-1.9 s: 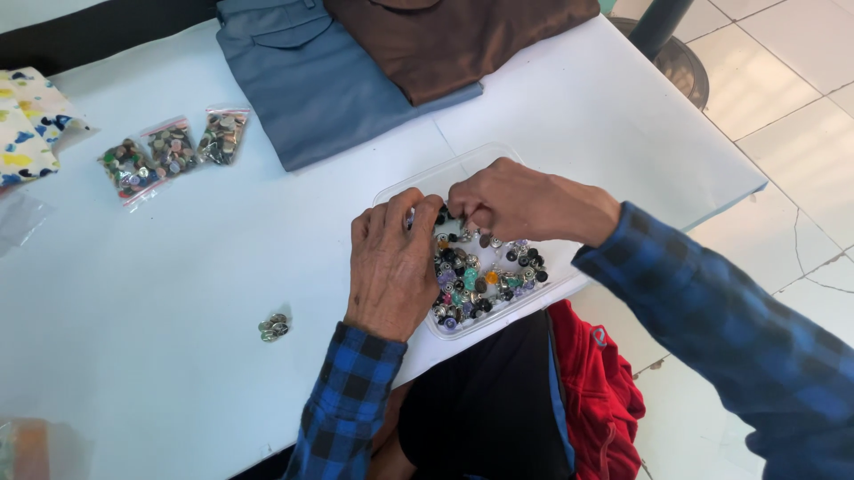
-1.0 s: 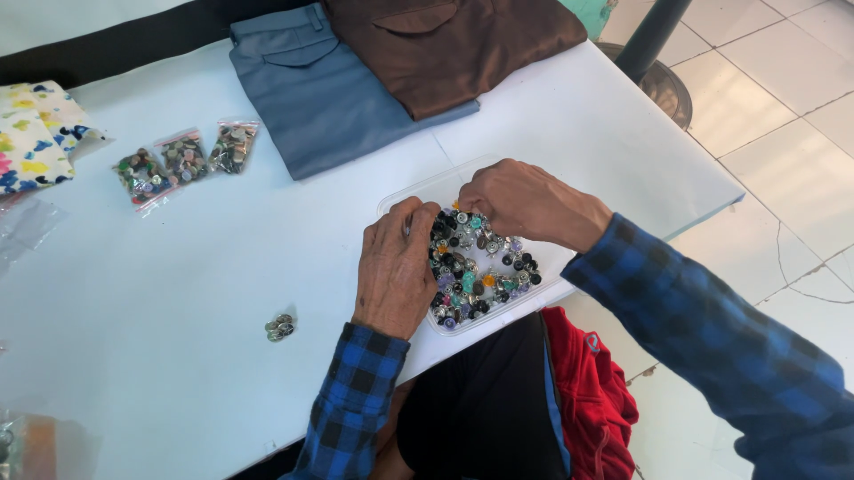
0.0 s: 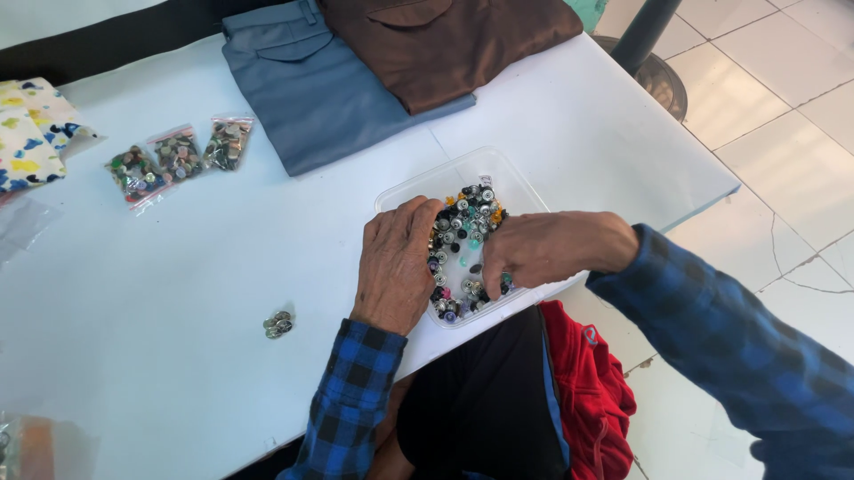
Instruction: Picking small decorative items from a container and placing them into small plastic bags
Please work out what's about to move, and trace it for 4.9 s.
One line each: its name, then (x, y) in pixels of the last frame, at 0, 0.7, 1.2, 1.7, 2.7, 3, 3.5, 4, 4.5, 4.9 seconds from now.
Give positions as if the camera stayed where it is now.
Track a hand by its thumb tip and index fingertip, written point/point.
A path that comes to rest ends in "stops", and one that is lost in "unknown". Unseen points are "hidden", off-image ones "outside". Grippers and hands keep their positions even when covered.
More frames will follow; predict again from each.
left hand: (416, 253)/(440, 202) (420, 250)/(441, 198) (416, 258)/(437, 189) (418, 261)/(439, 192) (426, 261)/(446, 199) (427, 258)/(447, 201) (421, 252)/(444, 202) (448, 248)/(451, 214) (448, 244)/(463, 236) (448, 236)/(459, 228)
right hand: (510, 271)/(480, 290) (488, 238)/(484, 238) (479, 234)/(465, 236) (460, 271)/(458, 270) (487, 219)/(477, 231) (486, 245)/(475, 256) (462, 250)/(474, 252) (471, 235)/(451, 241) (489, 244)/(482, 254) (492, 201)/(482, 218)

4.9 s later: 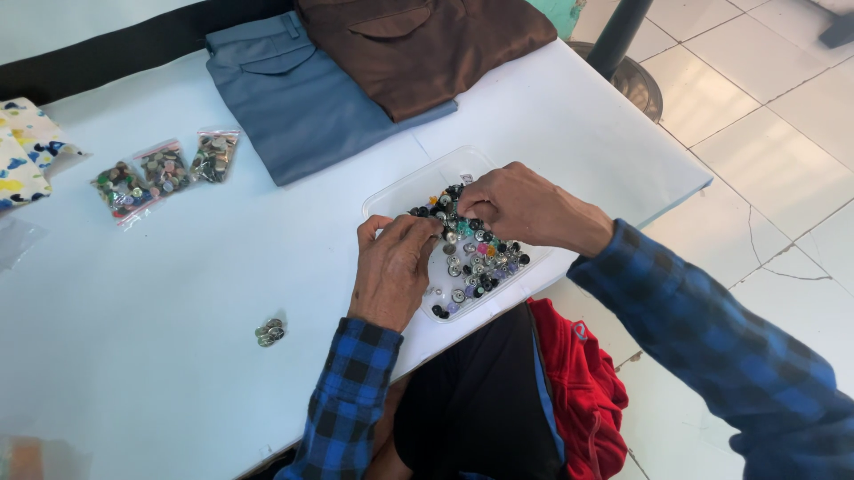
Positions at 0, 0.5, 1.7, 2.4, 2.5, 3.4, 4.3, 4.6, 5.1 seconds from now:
round silver button: hidden hidden hidden (449, 233) (446, 231) (268, 354) (267, 352) (274, 348) (274, 348)
left hand: (432, 238)/(442, 230) (433, 243)/(444, 236) (436, 244)/(444, 238) (437, 245)/(444, 235) (431, 240)/(437, 232) (256, 374)/(254, 369) (260, 366)/(240, 361) stops
right hand: (473, 203)/(464, 220) (496, 224)/(494, 235) (494, 236)/(487, 240) (462, 234)/(441, 229) (456, 236)/(436, 227) (278, 362)/(261, 354) (280, 366)/(265, 344) (282, 359)/(271, 343) (276, 363)/(272, 341)

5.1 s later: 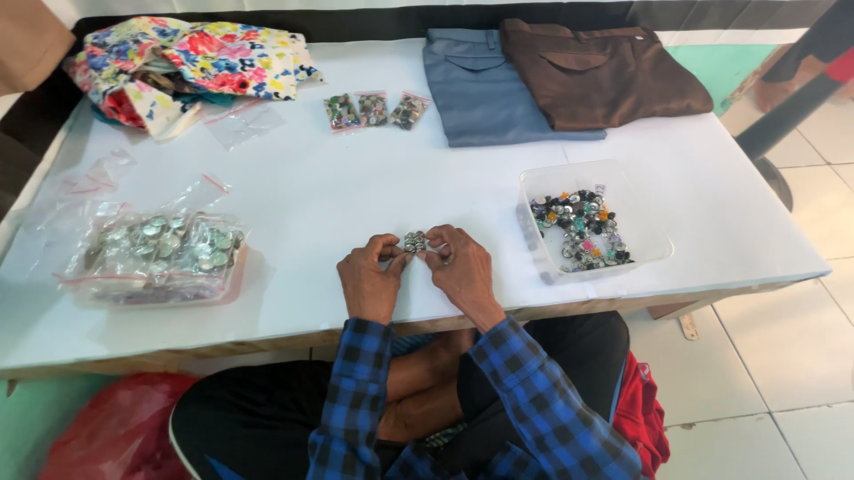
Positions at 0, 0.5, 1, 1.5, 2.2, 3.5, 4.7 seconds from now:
round silver button: hidden hidden hidden hidden hidden (610, 186) (479, 228)
left hand: (409, 256)/(399, 243) (413, 260)/(405, 242) (466, 242)/(459, 222) (571, 224)/(587, 199) (588, 218)/(588, 211) (590, 200)/(600, 196) (472, 238)/(474, 231)
right hand: (424, 255)/(428, 239) (430, 254)/(437, 232) (616, 216)/(590, 204) (627, 214)/(618, 217) (653, 230)/(645, 235) (622, 194)/(609, 184) (489, 226)/(483, 219)

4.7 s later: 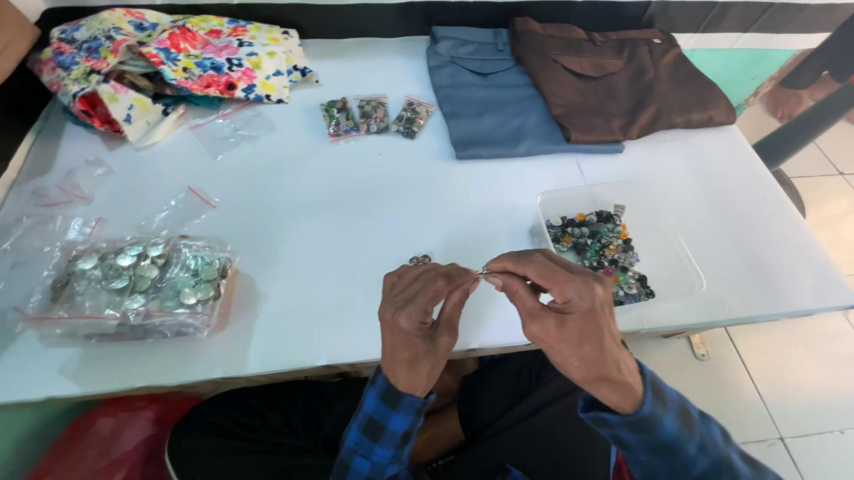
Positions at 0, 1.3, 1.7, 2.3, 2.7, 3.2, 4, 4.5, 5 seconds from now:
small clear zip bag with red seal: (184, 211) (184, 211) (184, 211) (184, 211) (184, 211) (193, 208) (310, 192) (321, 201) (353, 195)
round silver button: (482, 273) (426, 285) (432, 281) stops
left hand: (472, 282)/(476, 276) (408, 291)/(404, 286) (399, 294)/(399, 286) (382, 286)/(383, 272) (314, 237)/(291, 222) (316, 245)/(277, 224) (319, 243)/(301, 206) (328, 223)/(325, 223) (314, 215)/(313, 205)
right hand: (493, 272)/(486, 266) (431, 287)/(429, 276) (439, 280)/(430, 273) (436, 268)/(431, 264) (266, 218)/(262, 206) (205, 219)/(178, 207) (332, 208)/(320, 202) (329, 202)/(326, 203) (366, 199)/(356, 187)

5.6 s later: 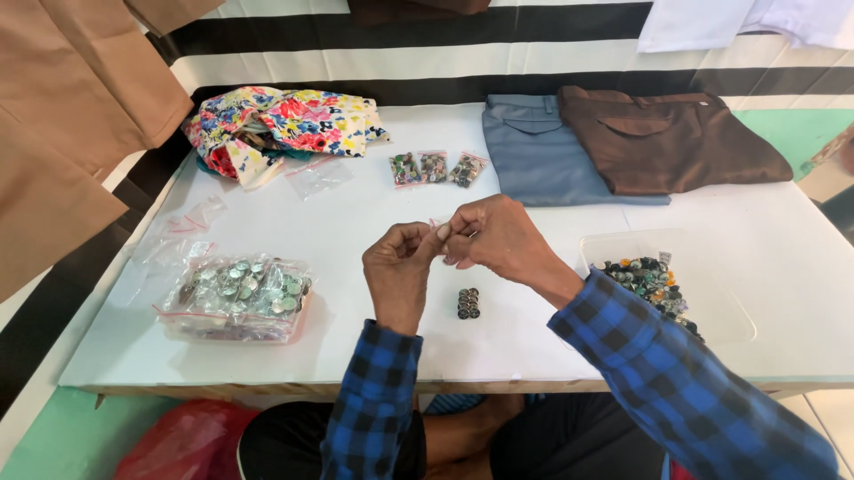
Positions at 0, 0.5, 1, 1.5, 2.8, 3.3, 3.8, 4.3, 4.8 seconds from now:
small clear zip bag with red seal: (442, 235) (462, 257) (477, 282) (460, 345) (406, 304) (431, 302) (438, 295) (435, 295) (427, 294)
bunch of silver buttons: (468, 303) (468, 303) (468, 303) (468, 303) (468, 303) (466, 300) (461, 294) (451, 305) (461, 302)
left hand: (446, 228)/(436, 232) (433, 258)/(427, 245) (447, 310)/(456, 296) (445, 319)/(441, 325) (392, 297)/(393, 299) (422, 293)/(419, 297) (424, 291)/(424, 287) (423, 293)/(423, 287) (413, 288)/(412, 286)
right hand: (448, 247)/(443, 247) (477, 265)/(457, 267) (490, 301)/(479, 304) (472, 325)/(463, 329) (484, 306)/(474, 293) (483, 308)/(471, 299) (463, 282)/(461, 265) (446, 280)/(430, 261) (479, 294)/(468, 287)

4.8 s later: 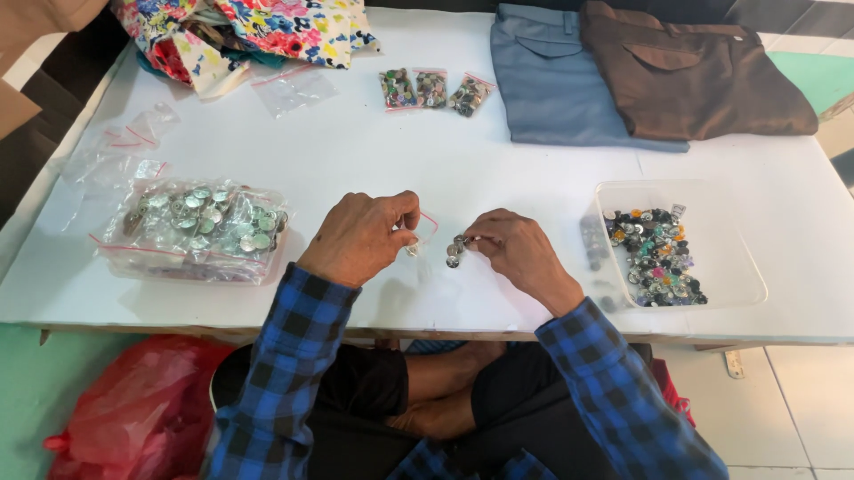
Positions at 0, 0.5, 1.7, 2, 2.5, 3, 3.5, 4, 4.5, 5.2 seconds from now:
small clear zip bag with red seal: (418, 239) (429, 238) (417, 235) (419, 237) (407, 233) (411, 233) (412, 232) (420, 217) (418, 192) (413, 212)
bunch of silver buttons: (456, 249) (451, 253) (451, 253) (419, 246) (403, 242) (409, 241) (414, 242) (421, 228) (418, 208) (413, 222)
left hand: (406, 233)/(405, 232) (420, 236)/(424, 228) (406, 235)/(409, 231) (408, 237)/(412, 228) (395, 231)/(392, 234) (399, 236)/(400, 233) (404, 233)/(400, 229) (422, 203)/(412, 202) (405, 179)/(399, 172) (414, 193)/(410, 184)
right hand: (478, 242)/(466, 234) (459, 224)/(452, 215) (474, 227)/(465, 218) (434, 223)/(419, 206) (447, 253)/(438, 244) (455, 228)/(457, 218) (421, 219)/(408, 199) (433, 224)/(436, 173) (420, 217)/(427, 179) (417, 192)/(412, 188)

